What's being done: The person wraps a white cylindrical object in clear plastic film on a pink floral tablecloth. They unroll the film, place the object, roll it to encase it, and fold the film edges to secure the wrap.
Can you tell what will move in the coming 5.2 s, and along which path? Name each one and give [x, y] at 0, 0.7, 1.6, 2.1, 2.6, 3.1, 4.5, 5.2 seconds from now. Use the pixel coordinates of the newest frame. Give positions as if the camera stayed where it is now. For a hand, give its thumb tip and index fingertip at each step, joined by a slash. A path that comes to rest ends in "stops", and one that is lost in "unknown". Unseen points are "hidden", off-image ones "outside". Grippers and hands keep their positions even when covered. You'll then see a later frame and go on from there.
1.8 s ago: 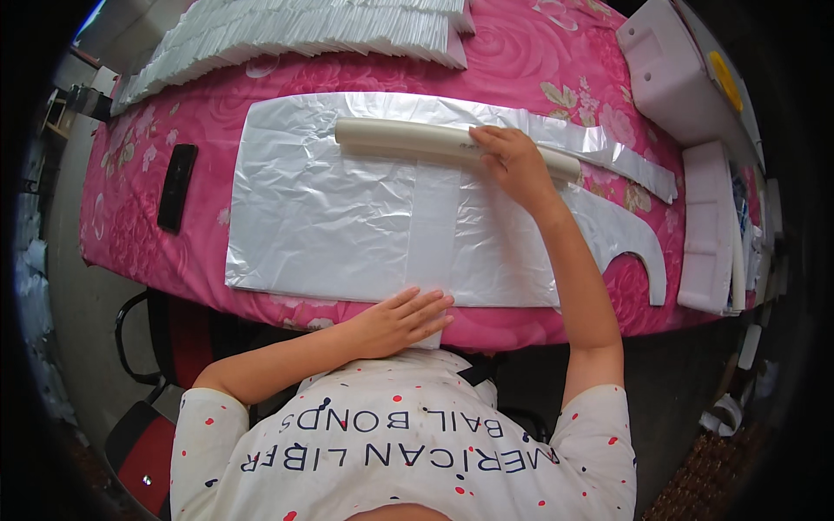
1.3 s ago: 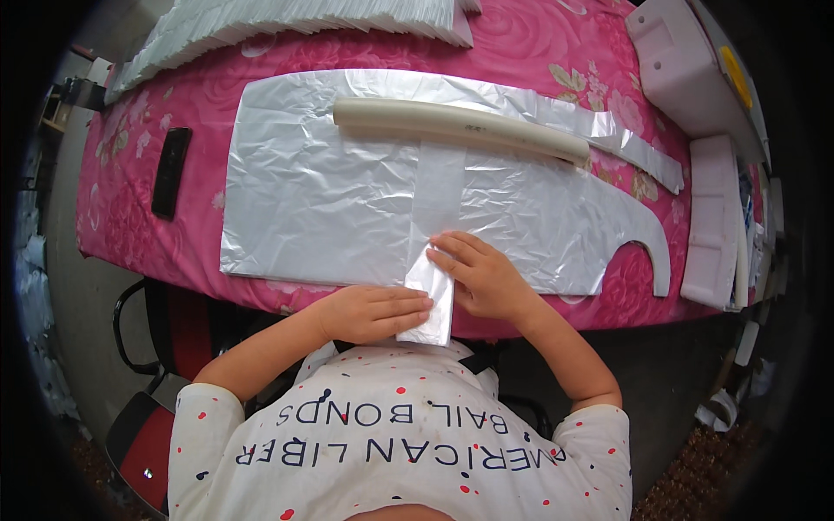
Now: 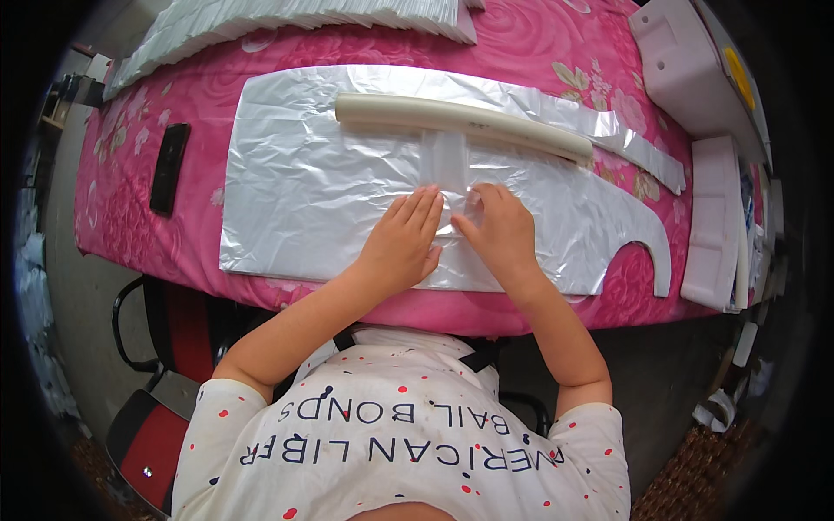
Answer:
white cylindrical tube: [465, 121] [465, 121] [465, 121] [465, 121] [465, 121] [465, 121] [455, 193] [502, 221]
translucent plastic bag: [443, 198] [438, 243] [446, 208] [439, 228] [384, 302] [404, 273] [511, 45] [511, 45]
left hand: [434, 247]/[439, 198] [405, 271]/[432, 244] [462, 244]/[447, 174] [454, 267]/[441, 188] [379, 325]/[396, 278] [407, 293]/[426, 244] [464, 263]/[470, 200] [507, 292]/[523, 243]
right hand: [462, 215]/[470, 199] [462, 257]/[448, 244] [455, 210]/[462, 226] [476, 263]/[484, 242] unknown

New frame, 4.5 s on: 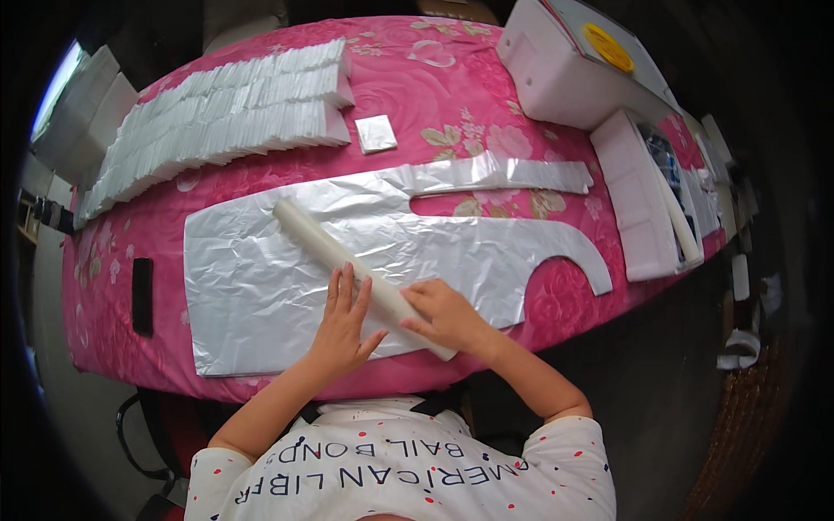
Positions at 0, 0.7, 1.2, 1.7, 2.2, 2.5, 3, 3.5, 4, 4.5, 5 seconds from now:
white cylindrical tube: [362, 277] [410, 289] [415, 291] [414, 291] stops
translucent plastic bag: [378, 254] [378, 254] [437, 271] [347, 280] [327, 276] [328, 277] [332, 272] [328, 272] [329, 273] [310, 272] [292, 276]
left hand: [385, 333]/[371, 280] [434, 346]/[436, 300] [441, 330]/[434, 288] [259, 309]/[263, 312] [282, 292]/[281, 264] [394, 298]/[393, 259] [394, 303]/[389, 260] [393, 305]/[388, 261] unknown
right hand: [409, 321]/[407, 290] [591, 262]/[593, 255] [469, 300]/[472, 291] [433, 361]/[452, 350] [414, 382]/[438, 379] [412, 384]/[438, 382] [398, 230]/[420, 256] [482, 149]/[475, 143] [557, 112]/[551, 95] [231, 297]/[225, 273] [337, 344]/[320, 316]

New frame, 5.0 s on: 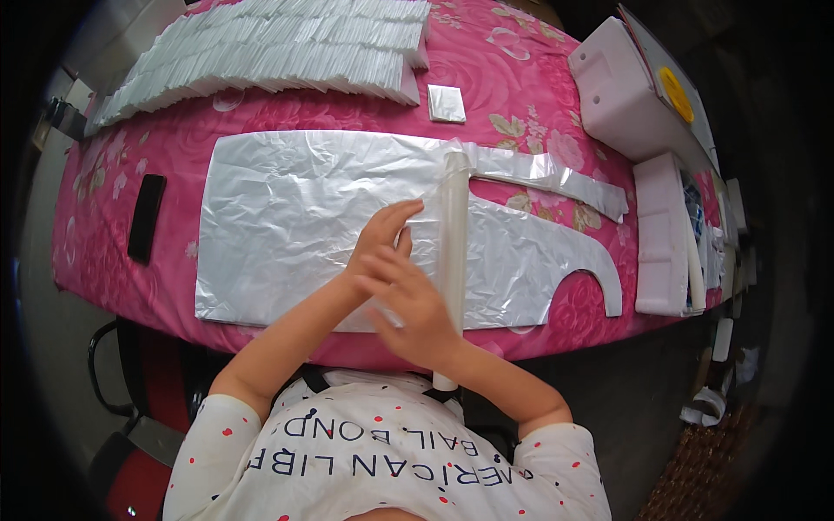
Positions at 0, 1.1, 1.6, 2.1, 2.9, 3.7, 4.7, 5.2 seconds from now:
white cylindrical tube: [451, 267] [290, 253] [230, 241] [259, 257] [381, 239] [383, 247] [349, 310] [343, 316]
translucent plastic bag: [339, 228] [283, 240] [219, 228] [244, 226] [393, 217] [393, 223] [373, 284] [367, 289]
left hand: [405, 231]/[421, 203] [182, 291]/[201, 274] [244, 339]/[207, 310] [231, 376]/[303, 343] [357, 344]/[351, 334] [355, 350]/[354, 343] [305, 357]/[312, 374] [303, 358]/[315, 373]
right hand: [371, 310]/[362, 277] [311, 287]/[296, 251] [203, 247]/[197, 202] [244, 182]/[250, 164] [385, 180]/[395, 176] [401, 181]/[408, 167] [451, 202]/[443, 203] [425, 220]/[426, 226]

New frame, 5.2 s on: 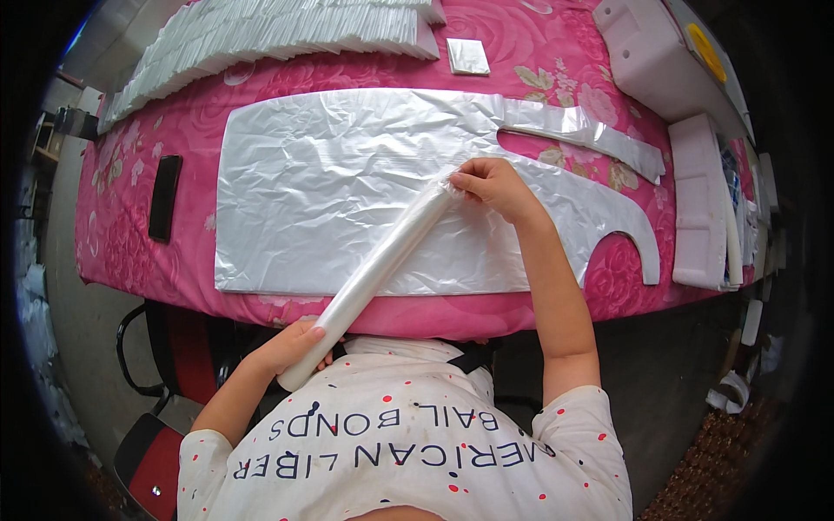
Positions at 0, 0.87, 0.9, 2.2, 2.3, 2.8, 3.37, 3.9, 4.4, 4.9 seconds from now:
white cylindrical tube: [369, 280] [389, 334] [400, 328] [460, 225] [518, 196] [438, 233] [420, 142] stops
translucent plastic bag: [391, 250] [489, 204] [479, 206] [415, 224] [417, 224] [416, 215] [413, 236] [419, 251] [426, 250] [424, 206]
left hand: [326, 326]/[340, 341] [303, 373]/[309, 348] [313, 358]/[318, 329] [417, 336]/[427, 283] [417, 334]/[428, 281] [411, 331]/[433, 289] [399, 327]/[423, 302] [399, 350]/[418, 303] [398, 310]/[401, 228] [426, 270]/[423, 218]
right hand: [452, 176]/[454, 183] [571, 140]/[566, 143] [557, 137]/[552, 139] [476, 248]/[476, 212] [521, 225]/[528, 192] [462, 243]/[445, 219] [447, 168]/[430, 137] [434, 280]/[414, 258] [438, 251]/[433, 245] [431, 224]/[439, 236]

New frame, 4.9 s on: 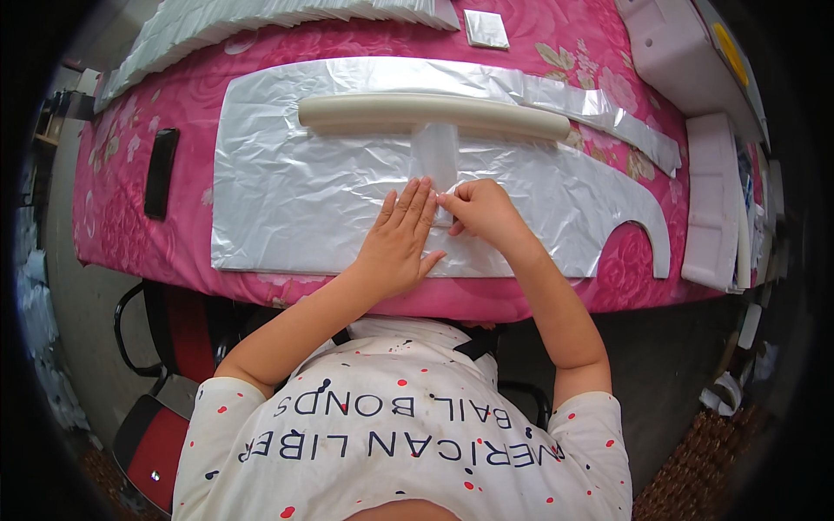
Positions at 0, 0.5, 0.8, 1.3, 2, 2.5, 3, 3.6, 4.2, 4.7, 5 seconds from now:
white cylindrical tube: [435, 112] [435, 112] [435, 112] [435, 112] [435, 112] [435, 112] [435, 112] [435, 112] [445, 186] [490, 196] [505, 198]
translucent plastic bag: [435, 182] [436, 178] [430, 223] [417, 205] [430, 195] [404, 266] [450, 197] [499, 30] stops
translucent plastic bag: [375, 172] [375, 172] [375, 172] [375, 172] [375, 172] [375, 172] [375, 172] [375, 172] [375, 172] [523, 174] [594, 205]
left hand: [435, 250]/[433, 194] [416, 217]/[432, 181] [404, 251]/[430, 228] [400, 228]/[395, 187] [449, 229]/[428, 160] [405, 300]/[411, 233] [362, 275]/[363, 217] [363, 272]/[358, 221] [465, 256]/[471, 196] [499, 270]/[519, 221] [521, 258]/[530, 210]
right hand: [441, 201]/[449, 214] [461, 199]/[440, 173] [458, 226]/[437, 214] [441, 212]/[442, 212] [434, 196]/[443, 212] [461, 271]/[466, 262] [451, 201]/[442, 183] [512, 59]/[512, 43] [497, 257]/[499, 220] [653, 234]/[654, 229] [564, 243]/[573, 235]

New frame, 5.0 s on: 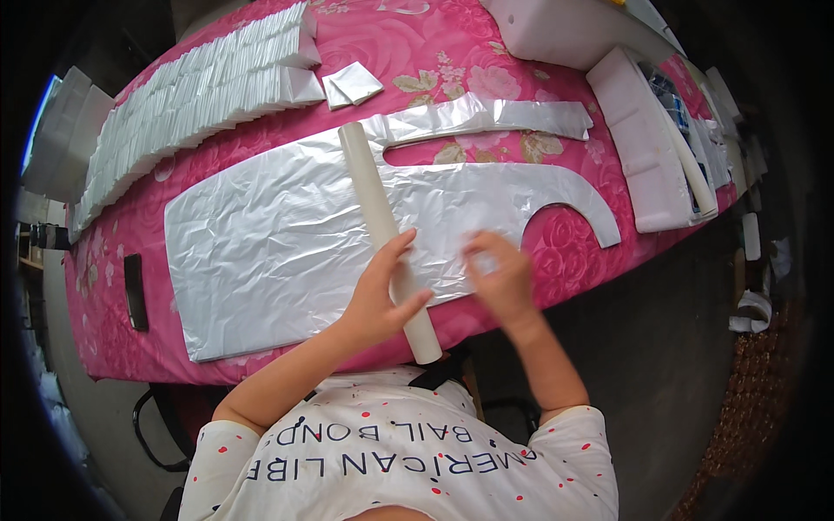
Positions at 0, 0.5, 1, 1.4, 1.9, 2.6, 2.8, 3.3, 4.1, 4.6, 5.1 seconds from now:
white cylindrical tube: [388, 241] [385, 240] [398, 240] [390, 243] [390, 243] [390, 243] [390, 243] [396, 243] [228, 288] [198, 290] [256, 254]
translucent plastic bag: [410, 228] [319, 244] [309, 240] [310, 236] [305, 238] [287, 241] [275, 232] [306, 246] [220, 270] [188, 270] [252, 213]
left hand: [423, 289]/[418, 242] [214, 288]/[210, 268] [380, 256]/[374, 212] [378, 260]/[368, 215] [382, 260]/[372, 215] [386, 258]/[375, 212] [364, 241]/[351, 195] [323, 149]/[354, 155] [202, 364]/[203, 343] [233, 371]/[223, 343] [260, 327]/[266, 305]
right hand: [471, 258]/[475, 247] [419, 339]/[446, 322] [411, 355]/[440, 348] [377, 182]/[398, 203] [564, 90]/[556, 78] [218, 284]/[206, 254] [257, 307]/[234, 271] [416, 273]/[400, 234] [234, 298]/[209, 274] [177, 267]/[186, 228] [216, 245]/[235, 210]

